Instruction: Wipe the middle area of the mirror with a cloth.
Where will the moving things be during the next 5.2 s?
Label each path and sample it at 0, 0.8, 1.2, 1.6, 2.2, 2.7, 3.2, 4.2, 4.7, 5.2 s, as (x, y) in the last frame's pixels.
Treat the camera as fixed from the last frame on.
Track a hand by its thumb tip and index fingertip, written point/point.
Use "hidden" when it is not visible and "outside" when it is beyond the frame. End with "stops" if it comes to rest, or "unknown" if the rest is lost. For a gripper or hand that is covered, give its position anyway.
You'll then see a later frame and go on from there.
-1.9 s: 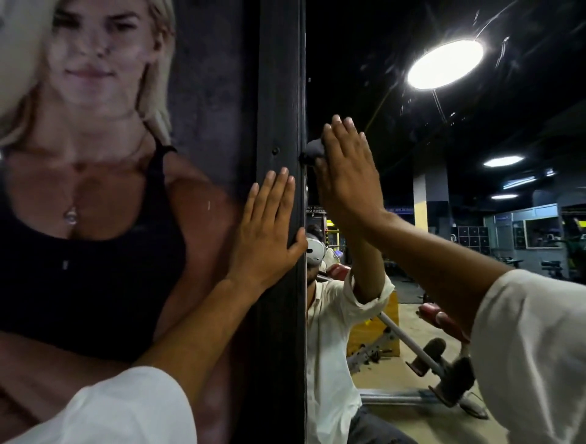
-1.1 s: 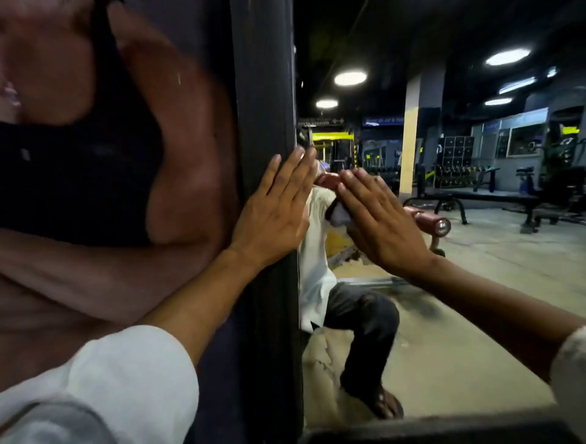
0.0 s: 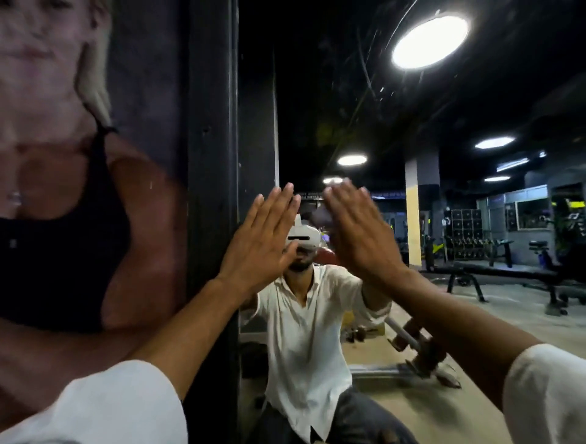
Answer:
small grey cloth: (322, 216) (367, 161) (352, 240) (337, 400) (395, 244) (428, 166) (433, 188) (424, 366) (471, 178) (498, 200)
left hand: (293, 237)/(292, 194) (314, 226)/(307, 184) (328, 274)/(319, 222) (331, 293)/(316, 243) (350, 239)/(349, 195) (347, 237)/(347, 196) (346, 241)/(349, 200) (377, 312)/(389, 280) (412, 229)/(415, 185) (411, 230)/(414, 188)
right hand: (329, 224)/(332, 187) (375, 170)/(383, 136) (365, 251)/(365, 211) (347, 396)/(329, 361) (401, 252)/(415, 218) (430, 175)/(455, 148) (439, 198)/(459, 168) (437, 371)/(430, 333) (479, 185)/(491, 157) (503, 211)/(521, 186)

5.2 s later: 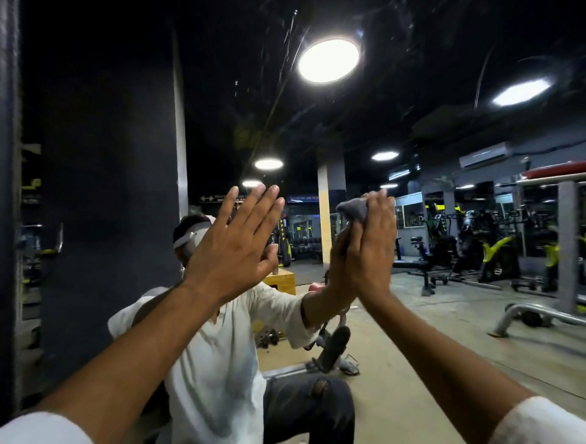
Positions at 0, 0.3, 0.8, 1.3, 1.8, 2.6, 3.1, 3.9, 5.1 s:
small grey cloth: (355, 209) (343, 257) (336, 367) (376, 319) (404, 209) (378, 189) (400, 224) (414, 398) (437, 181)
left hand: (272, 241)/(275, 195) (290, 288)/(298, 240) (299, 346)/(311, 299) (311, 309)/(318, 277) (333, 254)/(330, 210) (342, 235)/(342, 192) (355, 269)/(366, 225) (394, 349)/(413, 317) (400, 228)/(402, 188)
right hand: (358, 220)/(374, 195) (342, 270)/(357, 237) (337, 378)/(346, 337) (382, 326)/(388, 292) (409, 218)/(423, 193) (387, 196)/(393, 168) (407, 233)/(416, 204) (422, 400)/(415, 365) (440, 189)/(453, 164)

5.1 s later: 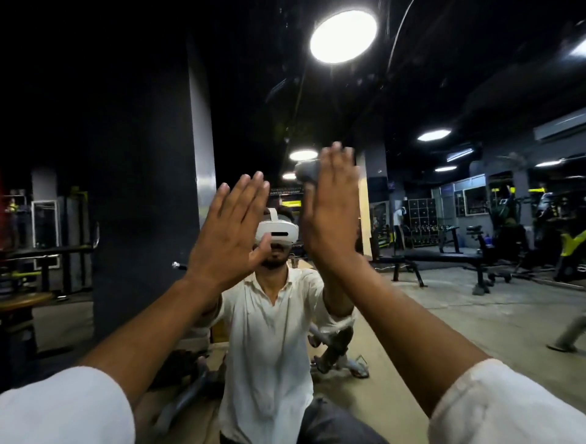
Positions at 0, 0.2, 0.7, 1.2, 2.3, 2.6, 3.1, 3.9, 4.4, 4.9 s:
small grey cloth: (310, 171) (295, 175) (288, 260) (300, 408) (357, 226) (350, 195) (376, 246) (414, 410) (415, 312) (378, 211)
left hand: (268, 230)/(259, 183) (267, 230)/(256, 181) (272, 288)/(266, 248) (270, 317)/(269, 276) (331, 245)/(323, 203) (332, 248)/(323, 205) (347, 271)/(349, 230) (350, 340)/(357, 296) (351, 326)/(354, 295) (371, 241)/(364, 198)
right hand: (312, 181)/(332, 148) (304, 183)/(311, 148) (298, 266)/(307, 231) (315, 412)/(303, 372) (366, 232)/(374, 198) (357, 206)/(368, 172) (385, 255)/(389, 222) (412, 421)/(432, 387) (416, 321)/(432, 289) (383, 219)/(390, 185)

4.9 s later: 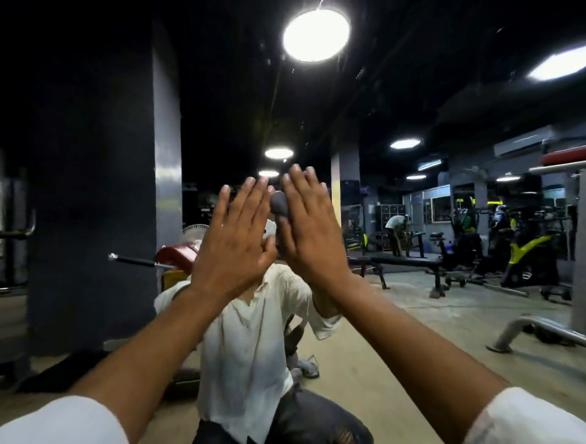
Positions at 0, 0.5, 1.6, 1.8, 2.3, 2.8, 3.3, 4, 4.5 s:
small grey cloth: (280, 202) (318, 228) (374, 435) (379, 430) (369, 243) (351, 217) (400, 276) (454, 363) (492, 193)
left hand: (272, 234)/(266, 187) (278, 235)/(268, 189) (341, 330)/(327, 272) (359, 276)/(356, 229) (352, 275)/(349, 229) (353, 276)/(350, 232) (360, 292)/(364, 249) (376, 304)/(368, 280) (429, 228)/(429, 186)
right hand: (285, 211)/(294, 174) (328, 242)/(338, 203) (388, 426)/(363, 400) (394, 424)/(369, 397) (376, 249)/(385, 214) (359, 224)/(361, 188) (408, 282)/(408, 247) (460, 369)/(456, 334) (497, 203)/(511, 176)

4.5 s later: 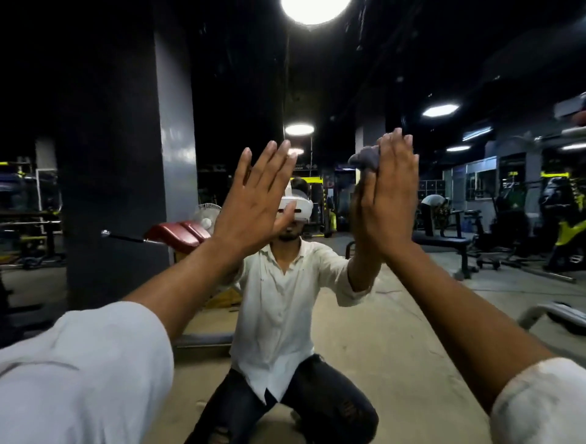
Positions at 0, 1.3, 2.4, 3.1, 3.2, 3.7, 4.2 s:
small grey cloth: (368, 157) (380, 329) (378, 186) (420, 376) (446, 349) (434, 183) (488, 157)
left hand: (294, 199)/(288, 153) (310, 288)/(319, 251) (357, 220)/(358, 175) (360, 294)/(365, 252) (359, 283)/(361, 251) (401, 185)/(402, 139) (399, 188)/(397, 143)
right hand: (371, 169)/(391, 137) (383, 338)/(391, 299) (383, 198)/(397, 163) (430, 385)/(428, 343) (452, 361)/(455, 322) (442, 191)/(450, 154) (494, 169)/(514, 133)

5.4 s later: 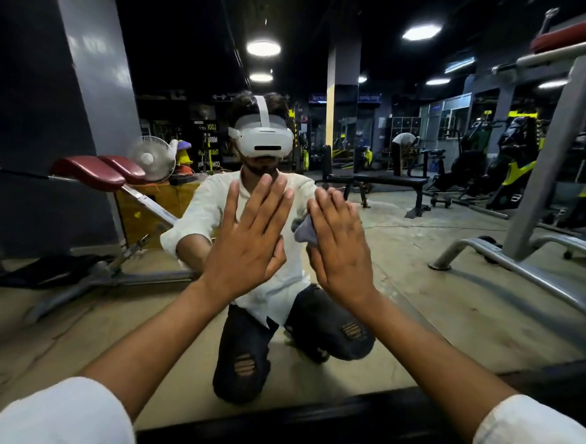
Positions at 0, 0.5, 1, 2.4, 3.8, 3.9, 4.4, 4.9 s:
small grey cloth: (307, 231) (335, 313) (400, 153) (365, 276) (393, 104) (413, 100) (425, 197) (403, 318)
left hand: (279, 233)/(284, 188) (282, 246)/(293, 205) (303, 185)/(310, 148) (332, 253)/(352, 216) (371, 146)/(377, 94) (371, 145)/(378, 92) (379, 219)/(392, 176) (381, 258)/(400, 225)
right hand: (317, 237)/(322, 199) (348, 317)/(334, 287) (400, 166)/(426, 131) (370, 284)/(378, 248) (399, 117)/(416, 70) (420, 111)/(434, 64) (430, 206)/(444, 168) (411, 320)/(399, 296)

